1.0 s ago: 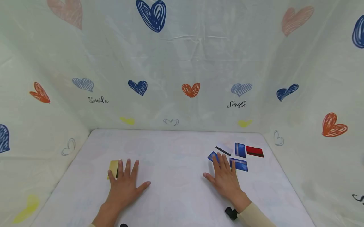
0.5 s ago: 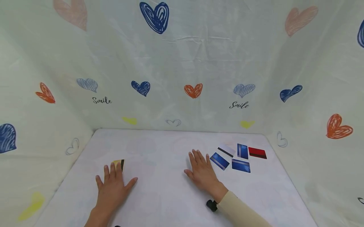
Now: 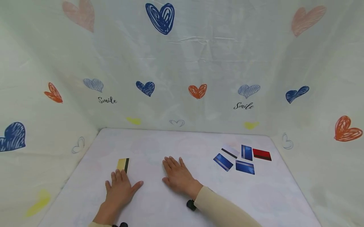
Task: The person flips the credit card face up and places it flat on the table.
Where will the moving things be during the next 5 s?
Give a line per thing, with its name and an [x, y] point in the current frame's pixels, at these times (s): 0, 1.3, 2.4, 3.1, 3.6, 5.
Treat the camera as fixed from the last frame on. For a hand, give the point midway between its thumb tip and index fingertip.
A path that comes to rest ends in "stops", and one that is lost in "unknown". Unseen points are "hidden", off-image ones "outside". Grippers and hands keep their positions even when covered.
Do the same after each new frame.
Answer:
gold credit card: [122, 166] [177, 165] [178, 168] [178, 168] [178, 168] [178, 165]
left hand: [128, 178] [172, 178] [169, 171] [169, 171] [170, 171] [173, 165]
right hand: [161, 171] [179, 174] [184, 169] [183, 170] [183, 171] [178, 168]

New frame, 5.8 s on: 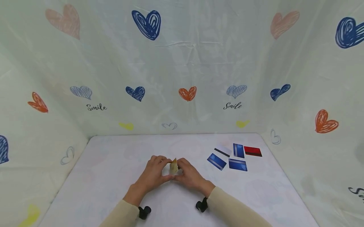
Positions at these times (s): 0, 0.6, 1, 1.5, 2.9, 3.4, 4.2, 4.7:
gold credit card: [174, 166] [168, 166] [167, 167] [165, 166] [154, 160] stops
left hand: [170, 170] [160, 169] [159, 169] [157, 167] [144, 163] [147, 169] [147, 171] [152, 173]
right hand: [170, 173] [173, 167] [171, 168] [170, 166] [159, 162] [158, 166] [186, 165] [214, 171]

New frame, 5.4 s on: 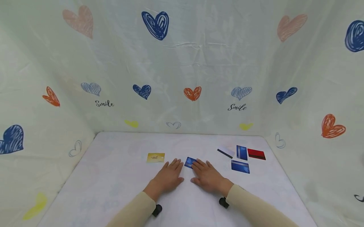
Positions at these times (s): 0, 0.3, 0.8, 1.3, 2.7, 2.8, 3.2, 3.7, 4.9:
blue credit card: [193, 164] [187, 166] [176, 170] [174, 170] [174, 170] [174, 170] [174, 170] [173, 170] [174, 167]

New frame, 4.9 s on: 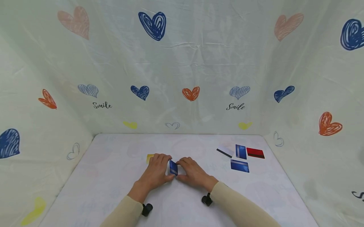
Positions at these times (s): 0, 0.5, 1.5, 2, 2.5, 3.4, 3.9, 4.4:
blue credit card: [173, 168] [174, 168] [169, 169] [164, 170] [157, 171] [154, 170] stops
left hand: [171, 169] [172, 171] [163, 170] [154, 172] [147, 174] [152, 181] stops
right hand: [174, 172] [172, 172] [172, 169] [168, 171] [161, 172] [161, 178] stops

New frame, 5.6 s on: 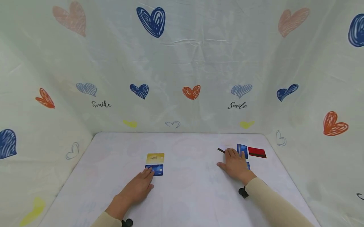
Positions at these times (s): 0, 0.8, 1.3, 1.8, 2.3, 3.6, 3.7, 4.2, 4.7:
pale silver credit card: [226, 150] [211, 152] [196, 160] [186, 168] stops
left hand: [150, 182] [152, 182] [168, 181] [182, 184] [181, 182] [178, 172] stops
right hand: [221, 158] [211, 162] [195, 171] [186, 181] [190, 177] [190, 172] stops

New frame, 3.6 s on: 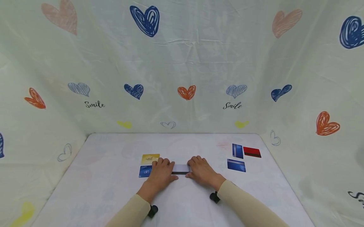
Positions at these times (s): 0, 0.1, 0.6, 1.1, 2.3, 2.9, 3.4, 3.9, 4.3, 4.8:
pale silver credit card: [181, 170] [181, 170] [180, 170] [180, 169] [181, 166] [182, 165] [178, 167] [181, 167] [180, 163] [179, 162]
left hand: [174, 172] [174, 172] [173, 172] [173, 171] [179, 166] [179, 168] [173, 169] [173, 169] [170, 165] [170, 165]
right hand: [185, 172] [185, 172] [185, 172] [184, 171] [181, 170] [179, 170] [182, 167] [183, 168] [184, 165] [183, 165]

